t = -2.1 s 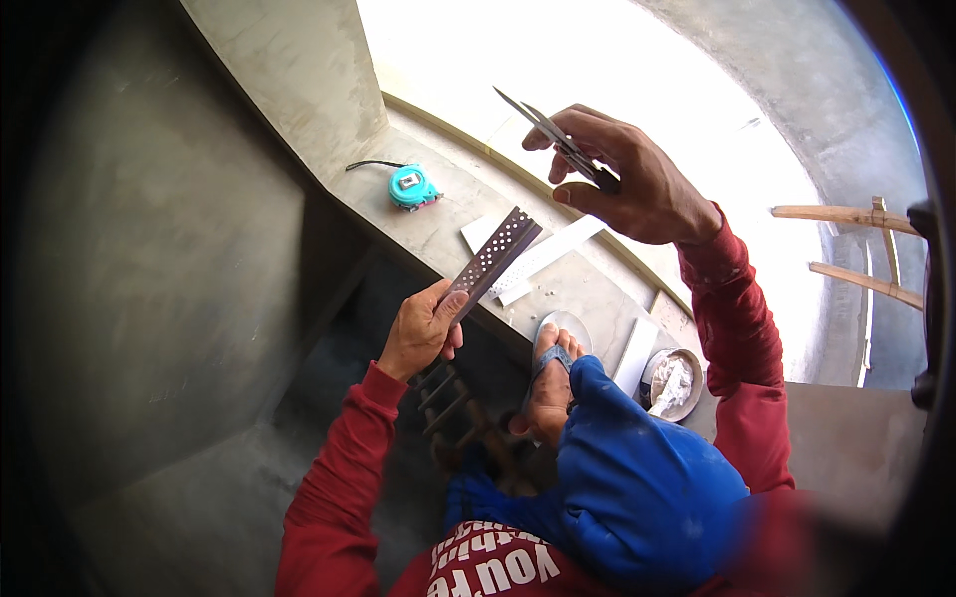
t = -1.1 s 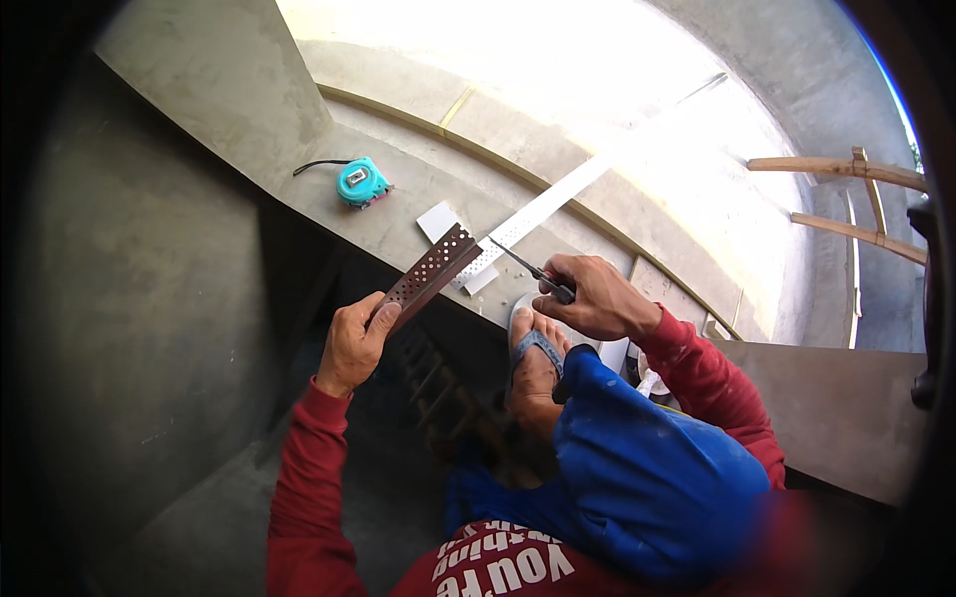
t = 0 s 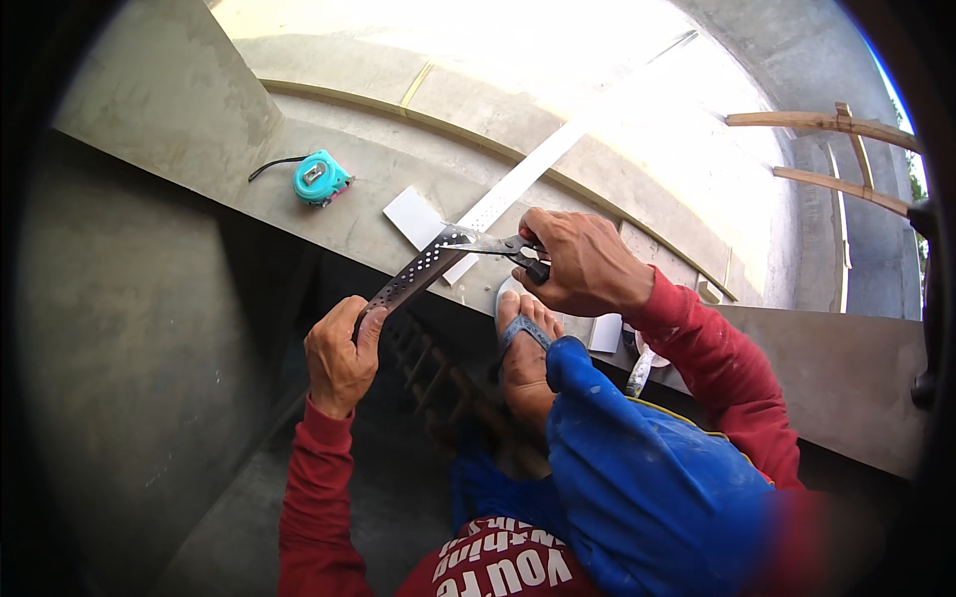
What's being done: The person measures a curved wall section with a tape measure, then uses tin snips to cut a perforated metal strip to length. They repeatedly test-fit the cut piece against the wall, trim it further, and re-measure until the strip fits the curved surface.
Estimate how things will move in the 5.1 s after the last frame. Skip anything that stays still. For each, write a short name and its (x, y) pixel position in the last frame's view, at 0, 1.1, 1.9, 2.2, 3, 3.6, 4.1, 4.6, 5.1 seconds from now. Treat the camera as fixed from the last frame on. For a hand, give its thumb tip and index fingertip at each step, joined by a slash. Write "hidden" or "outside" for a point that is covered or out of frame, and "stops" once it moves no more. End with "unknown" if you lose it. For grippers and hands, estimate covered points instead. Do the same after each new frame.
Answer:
perforated metal corner strip: (409, 278) (404, 288) (402, 285) (402, 283) (407, 293) (418, 291) (441, 216) (439, 204) (410, 226)
tin snips with red and black handles: (508, 248) (502, 249) (501, 241) (500, 242) (502, 241) (502, 246) (532, 171) (557, 105) (549, 170)
left hand: (383, 307)/(365, 322) (379, 308)/(359, 321) (378, 310)/(363, 325) (378, 310)/(364, 327) (388, 318)/(379, 334) (392, 315)/(397, 327) (416, 238)/(426, 256) (419, 217)/(426, 241) (391, 252)/(396, 280)
right hand: (524, 274)/(539, 241) (533, 267)/(539, 237) (532, 253)/(542, 232) (529, 250)/(541, 236) (531, 250)/(543, 236) (525, 252)/(537, 244) (544, 191)/(561, 185) (559, 133)/(577, 141) (539, 200)/(530, 192)

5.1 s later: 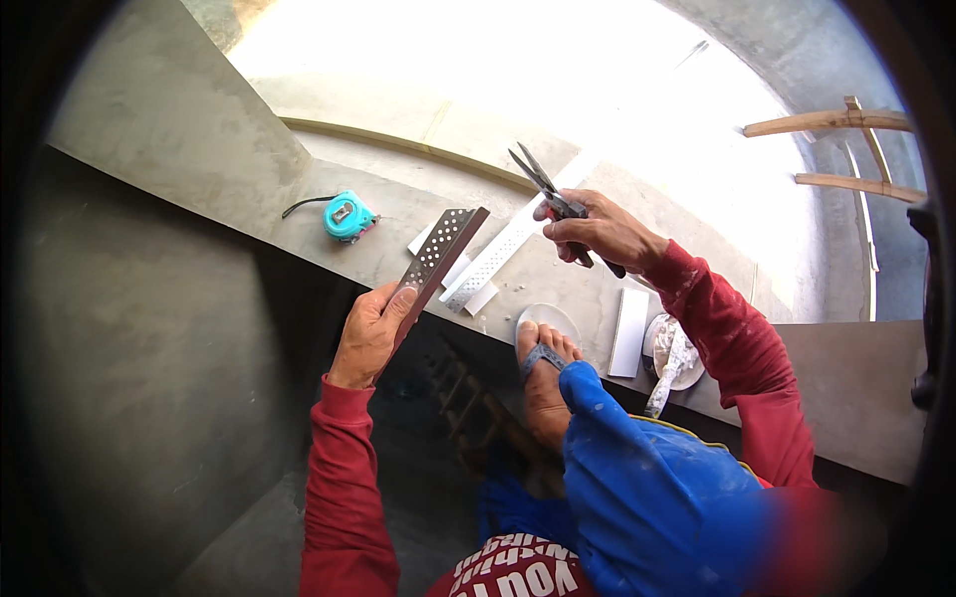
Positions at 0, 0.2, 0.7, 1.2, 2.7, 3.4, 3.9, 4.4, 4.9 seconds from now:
perforated metal corner strip: (430, 261) (408, 274) (385, 313) (404, 309) (396, 307) (396, 308) (399, 305) (379, 308) (235, 379)
tin snips with red and black handles: (557, 203) (533, 234) (481, 281) (486, 223) (475, 255) (473, 253) (473, 256) (493, 214) (434, 201)
left hand: (413, 285)/(419, 311) (393, 302)/(399, 334) (376, 331)/(392, 361) (394, 340)/(408, 348) (385, 336)/(388, 357) (385, 336)/(387, 356) (387, 334)/(391, 347) (369, 337)/(375, 355) (246, 404)/(270, 402)
right hand: (548, 232)/(542, 225) (518, 265)/(511, 254) (473, 318)/(471, 297) (439, 261)/(449, 231) (480, 278)/(476, 251) (477, 275)/(471, 251) (481, 276)/(473, 251) (483, 250)/(494, 224) (410, 229)/(437, 214)

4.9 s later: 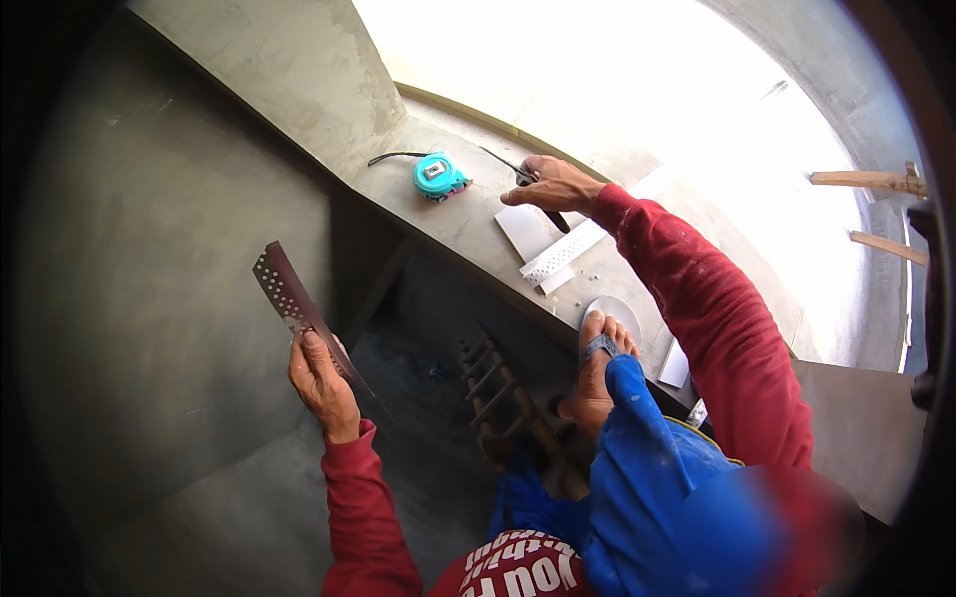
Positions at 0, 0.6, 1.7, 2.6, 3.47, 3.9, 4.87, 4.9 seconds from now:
perforated metal corner strip: (297, 306) (235, 471) (277, 424) (252, 441) (81, 489) hidden (96, 467) (97, 467)
left hand: (303, 333)/(327, 337) (170, 501)/(171, 478) (193, 552)/(180, 561) (190, 596)/outside unknown
right hand: (501, 198)/(526, 191) (500, 203)/(532, 171) (504, 194)/(535, 165) (439, 311)/(447, 305) (89, 261)/(86, 280) unknown

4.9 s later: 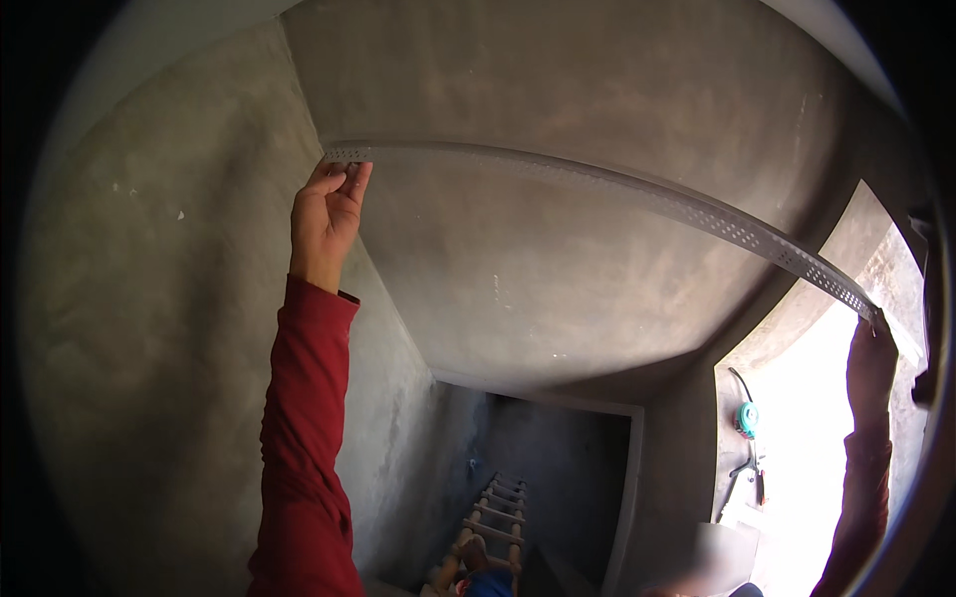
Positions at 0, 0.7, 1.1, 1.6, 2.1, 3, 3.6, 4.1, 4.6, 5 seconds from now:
perforated metal corner strip: (620, 181) (605, 291) (611, 323) (638, 380) (623, 409) (513, 377) (559, 386) (664, 419) (686, 427) (675, 430)
left hand: (336, 171)/(340, 152) (411, 244)/(412, 208) (421, 271)/(433, 258) (445, 306)/(451, 299) (508, 386)/(515, 363) (551, 396)/(571, 352) (526, 372)/(550, 358) (542, 388)/(549, 379) (541, 380)/(546, 368) (538, 346)/(528, 353)
right hand: (869, 311)/(866, 308) (846, 398)/(842, 400) (840, 406)/(837, 407) (793, 431)/(785, 434) (738, 396)/(738, 392) (551, 388)/(560, 390) (558, 356)/(572, 353) (552, 375)/(555, 375) (585, 403)/(596, 370) (770, 487)/(754, 495)

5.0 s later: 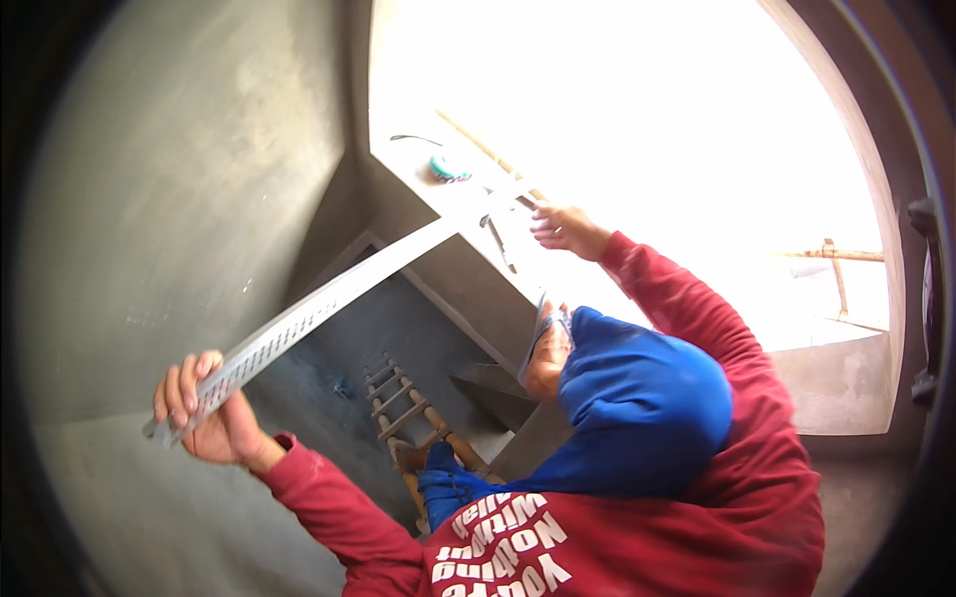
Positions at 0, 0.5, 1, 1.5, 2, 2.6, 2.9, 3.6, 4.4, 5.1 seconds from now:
perforated metal corner strip: (347, 287) (376, 282) (438, 258) (457, 237) (464, 242) (474, 245) (485, 248) (487, 184) (480, 206) (472, 212)
left hand: (162, 407)/(166, 421) (165, 448)/(169, 460) (357, 408)/(353, 411) (402, 318)/(396, 340) (398, 331)/(388, 351) (394, 336)/(380, 349) (402, 354)/(395, 372) (478, 150)/(473, 145) (471, 165)/(464, 171) (454, 165)/(443, 176)
right hand: (537, 205)/(530, 220) (485, 203)/(481, 208) (449, 240)/(440, 245) (498, 200)/(485, 206) (583, 119)/(574, 122) (576, 139)/(581, 148) (582, 136)/(579, 143) (500, 148)/(498, 136) (495, 156)/(504, 157) (488, 150)/(499, 149)

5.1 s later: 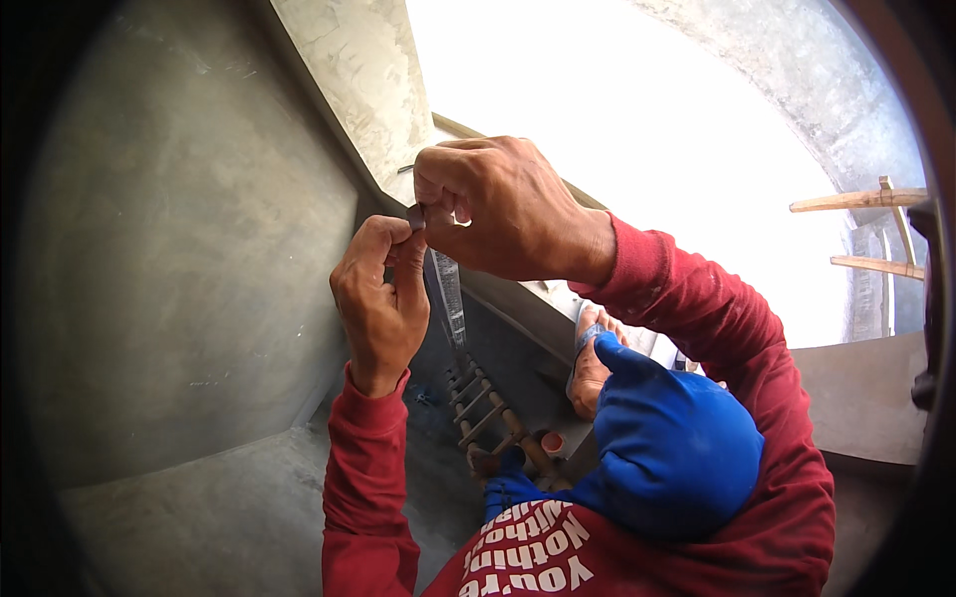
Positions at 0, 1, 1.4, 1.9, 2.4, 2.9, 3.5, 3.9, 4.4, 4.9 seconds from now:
perforated metal corner strip: (445, 284) (409, 269) (415, 279) (411, 278) (348, 260) (268, 280) (217, 264) (176, 168) (83, 268) (51, 301)
left hand: (419, 231)/(412, 245) (371, 252)/(366, 261) (393, 252)/(379, 255) (393, 249)/(376, 252) (313, 232)/(302, 221) (186, 189)/(197, 170) (122, 175)/(132, 156) (128, 375)/(94, 353) (146, 511)/(148, 480) (127, 493)/(121, 473)
right hand: (443, 212)/(455, 207) (445, 230)/(436, 208) (416, 242)/(429, 228) (416, 237)/(424, 224) (431, 284)/(422, 260) (400, 353)/(373, 304) (302, 370)/(296, 329) (184, 294)/(184, 267) (59, 232)/(66, 214) unknown

